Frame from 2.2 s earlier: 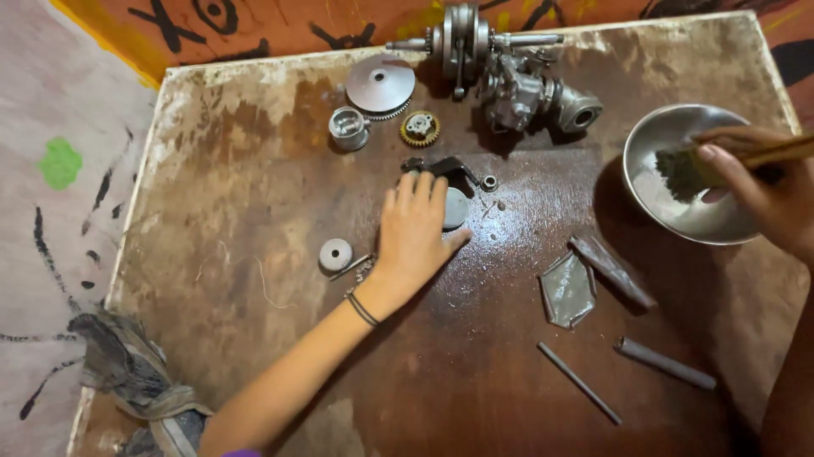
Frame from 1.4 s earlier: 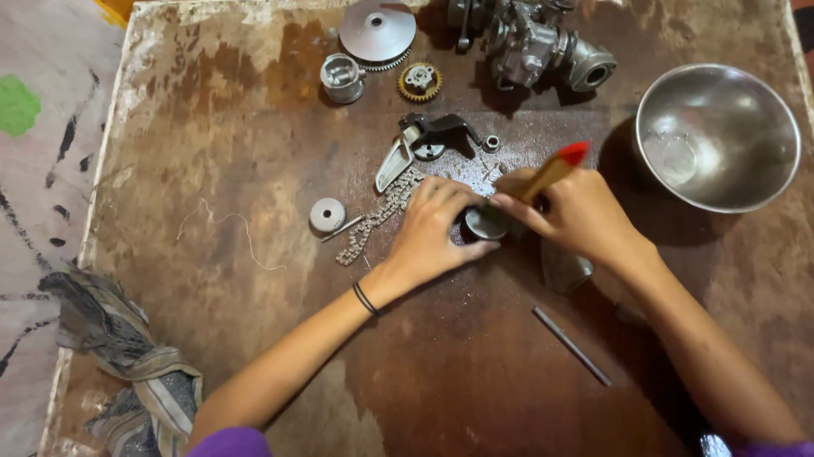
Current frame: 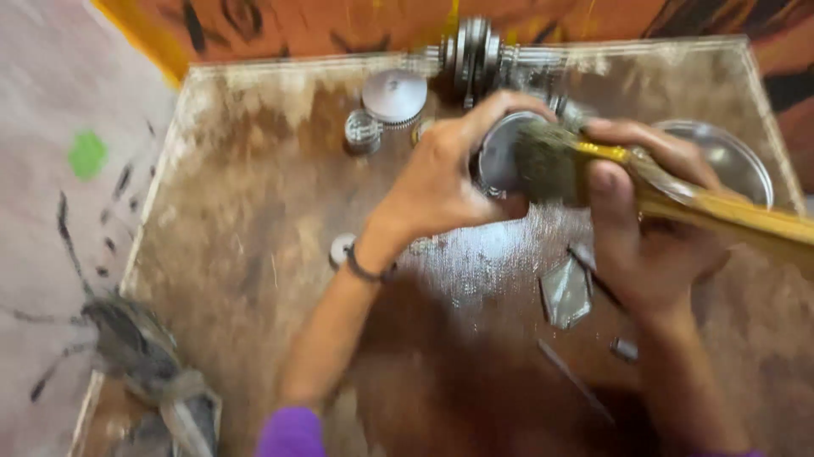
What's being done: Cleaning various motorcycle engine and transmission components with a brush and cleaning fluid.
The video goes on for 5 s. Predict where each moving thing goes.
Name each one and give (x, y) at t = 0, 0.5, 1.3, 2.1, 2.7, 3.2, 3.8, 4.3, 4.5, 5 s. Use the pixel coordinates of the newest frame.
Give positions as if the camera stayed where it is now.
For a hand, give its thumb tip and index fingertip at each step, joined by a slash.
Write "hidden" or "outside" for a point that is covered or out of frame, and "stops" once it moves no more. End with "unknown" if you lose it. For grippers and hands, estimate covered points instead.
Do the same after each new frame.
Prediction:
wooden paintbrush with red tip: (674, 197) (638, 195) (682, 170) (671, 169) (679, 161) (627, 196) (643, 198) (565, 240) (571, 222) (616, 200)
round metal fuel cap: (511, 155) (473, 98) (517, 121) (510, 132) (508, 133) (497, 131) (513, 132) (471, 139) (480, 130) (488, 135)
left hand: (528, 203)/(528, 126) (403, 51)/(496, 37) (504, 39)/(598, 41) (499, 77)/(577, 77) (482, 63)/(578, 82) (466, 68)/(565, 90) (496, 83)/(583, 83) (440, 96)/(514, 68) (440, 90)/(519, 70) (478, 86)/(559, 87)
right hand: (601, 167)/(607, 146) (524, 138)/(546, 101) (581, 126)/(597, 103) (598, 132)/(605, 109) (572, 131)/(585, 106) (537, 174)/(540, 143) (544, 175)/(549, 143) (486, 191)/(495, 153) (488, 191)/(495, 147) (524, 158)/(532, 127)

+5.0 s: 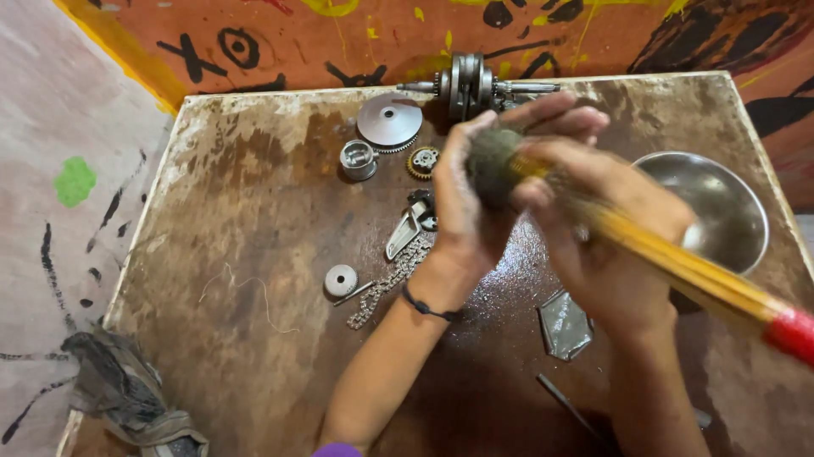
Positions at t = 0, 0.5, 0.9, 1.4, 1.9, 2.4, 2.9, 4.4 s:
wooden paintbrush with red tip: (623, 231) (658, 185) (617, 212) (656, 216) (659, 216) (659, 212) (667, 213) (679, 229)
round metal fuel cap: (491, 163) (507, 169) (498, 159) (505, 172) (488, 173) (476, 170) (490, 173) (524, 195)
left hand: (480, 115)/(561, 116) (487, 115)/(541, 115) (486, 117)/(559, 118) (491, 114)/(562, 114) (467, 117)/(546, 121) (446, 103)/(503, 164) (477, 139)/(531, 154) (514, 128)/(614, 131)
right hand: (529, 188)/(535, 157) (585, 165)/(590, 154) (562, 187)/(556, 165) (561, 198)/(567, 179) (556, 188)/(566, 160) (563, 204)/(570, 170) (586, 182)/(589, 163) (598, 203)/(610, 172)

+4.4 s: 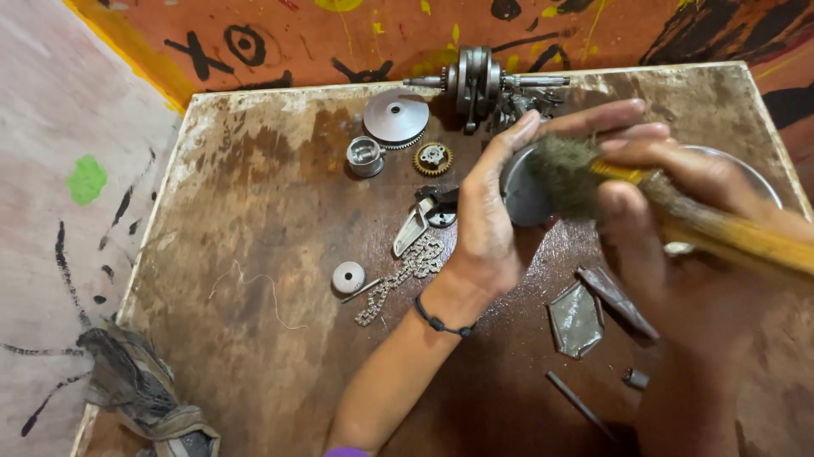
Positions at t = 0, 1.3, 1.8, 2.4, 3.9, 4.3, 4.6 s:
wooden paintbrush with red tip: (693, 218) (655, 244) (657, 223) (666, 237) (662, 227) (673, 208) (715, 190)
round metal fuel cap: (530, 184) (521, 174) (521, 169) (533, 175) (519, 174) (511, 161) (558, 120)
left hand: (522, 115)/(626, 118) (507, 126)/(598, 134) (492, 102)/(581, 62) (496, 106)/(603, 109) (475, 109)/(579, 146) (478, 128)/(527, 170) (515, 112)/(534, 109)
right hand: (609, 191)/(621, 159) (579, 209)/(600, 173) (580, 195)/(589, 165) (596, 205)/(600, 179) (591, 214)/(589, 182) (603, 182)/(613, 157) (678, 167)/(675, 152)

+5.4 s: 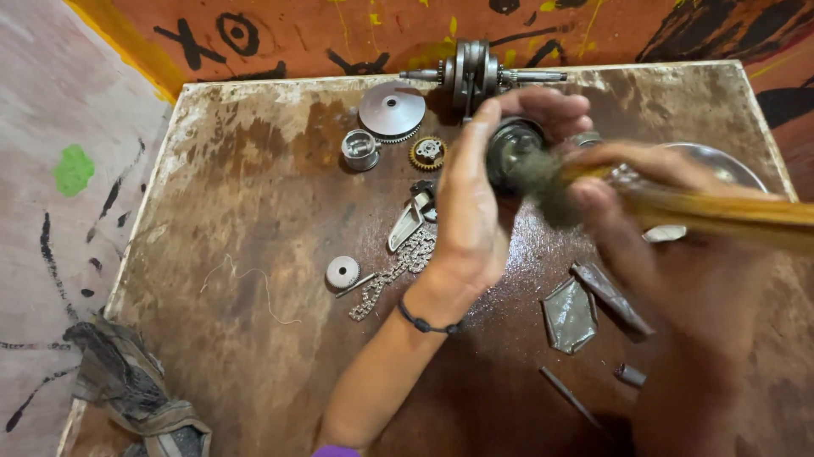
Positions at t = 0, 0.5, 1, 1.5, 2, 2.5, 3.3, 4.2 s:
wooden paintbrush with red tip: (674, 207) (652, 235) (695, 200) (668, 201) (647, 205) (644, 221) (645, 248) (638, 222)
round metal fuel cap: (515, 154) (524, 152) (537, 157) (505, 161) (492, 160) (491, 163) (490, 171) (480, 162)
left hand: (482, 101)/(553, 114) (496, 100)/(564, 125) (499, 99)/(585, 136) (463, 93)/(536, 139) (424, 99)/(516, 139) (427, 101)/(505, 138) (402, 146)/(507, 141) (413, 98)/(488, 124)
right hand: (592, 177)/(602, 148) (558, 196)/(565, 167) (641, 184)/(647, 154) (576, 179)/(585, 148) (556, 182)/(571, 155) (559, 199)/(566, 164) (567, 199)/(567, 179) (550, 191)/(557, 163)

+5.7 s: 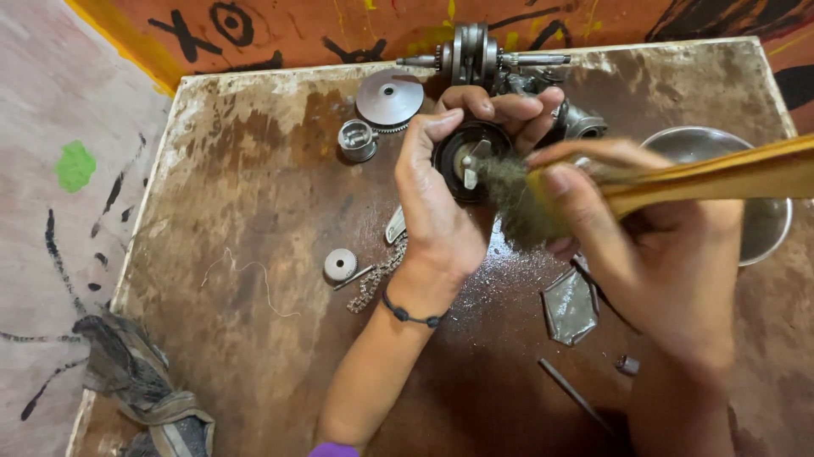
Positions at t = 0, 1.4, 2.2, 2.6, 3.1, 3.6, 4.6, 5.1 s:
wooden paintbrush with red tip: (649, 188) (615, 183) (636, 189) (655, 195) (649, 229) (647, 203) (677, 232) (643, 206)
round metal fuel cap: (473, 160) (449, 160) (479, 166) (491, 178) (501, 186) (503, 178) (520, 187) (471, 172)
left hand: (449, 117)/(479, 138) (423, 122)/(443, 140) (388, 98)/(502, 139) (384, 120)/(526, 116) (389, 129)/(520, 42) (395, 136)/(514, 49) (476, 214)/(522, 49) (425, 92)/(457, 93)
right hand: (572, 157)/(561, 139) (552, 161)/(535, 150) (572, 164)/(564, 144) (607, 166)/(600, 147) (586, 213)/(577, 188) (587, 173)/(576, 161) (611, 236)/(585, 210) (563, 189)/(567, 168)

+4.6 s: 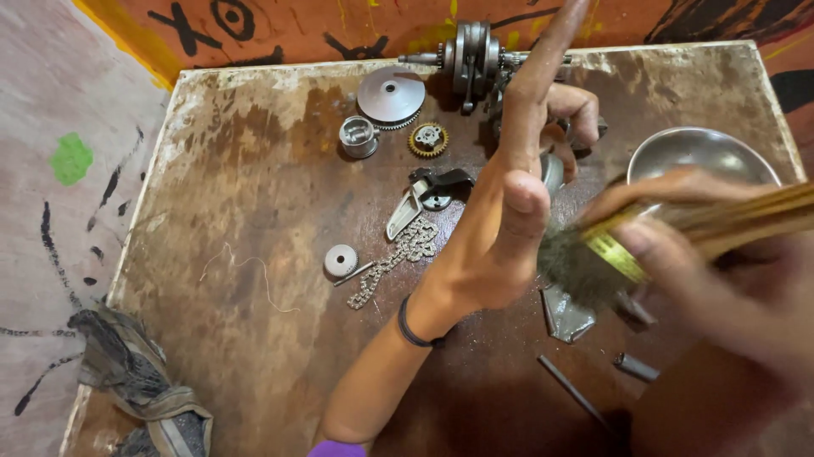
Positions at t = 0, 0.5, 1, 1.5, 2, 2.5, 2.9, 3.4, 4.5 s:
wooden paintbrush with red tip: (693, 228) (665, 200) (660, 223) (644, 243) (669, 228) (705, 200) (670, 254) (679, 220) (685, 218)
round metal fuel cap: (551, 175) (493, 163) (498, 160) (495, 164) (505, 160) (520, 173) (530, 182) (526, 174) (384, 162)
left hand: (514, 198)/(552, 40) (450, 81)/(481, 84) (468, 85)/(496, 87) (482, 113)/(507, 102) (452, 110)/(529, 86) (500, 127)/(571, 75) (477, 108)/(553, 53) (495, 119)/(538, 64) (396, 177)/(386, 122)
right hand: (627, 231)/(600, 205) (584, 182)/(588, 161) (599, 185)/(598, 160) (554, 210)/(560, 183) (628, 182)/(658, 166) (649, 186)/(662, 160) (634, 210)/(638, 184) (608, 195)/(618, 182) (644, 220)/(631, 214)

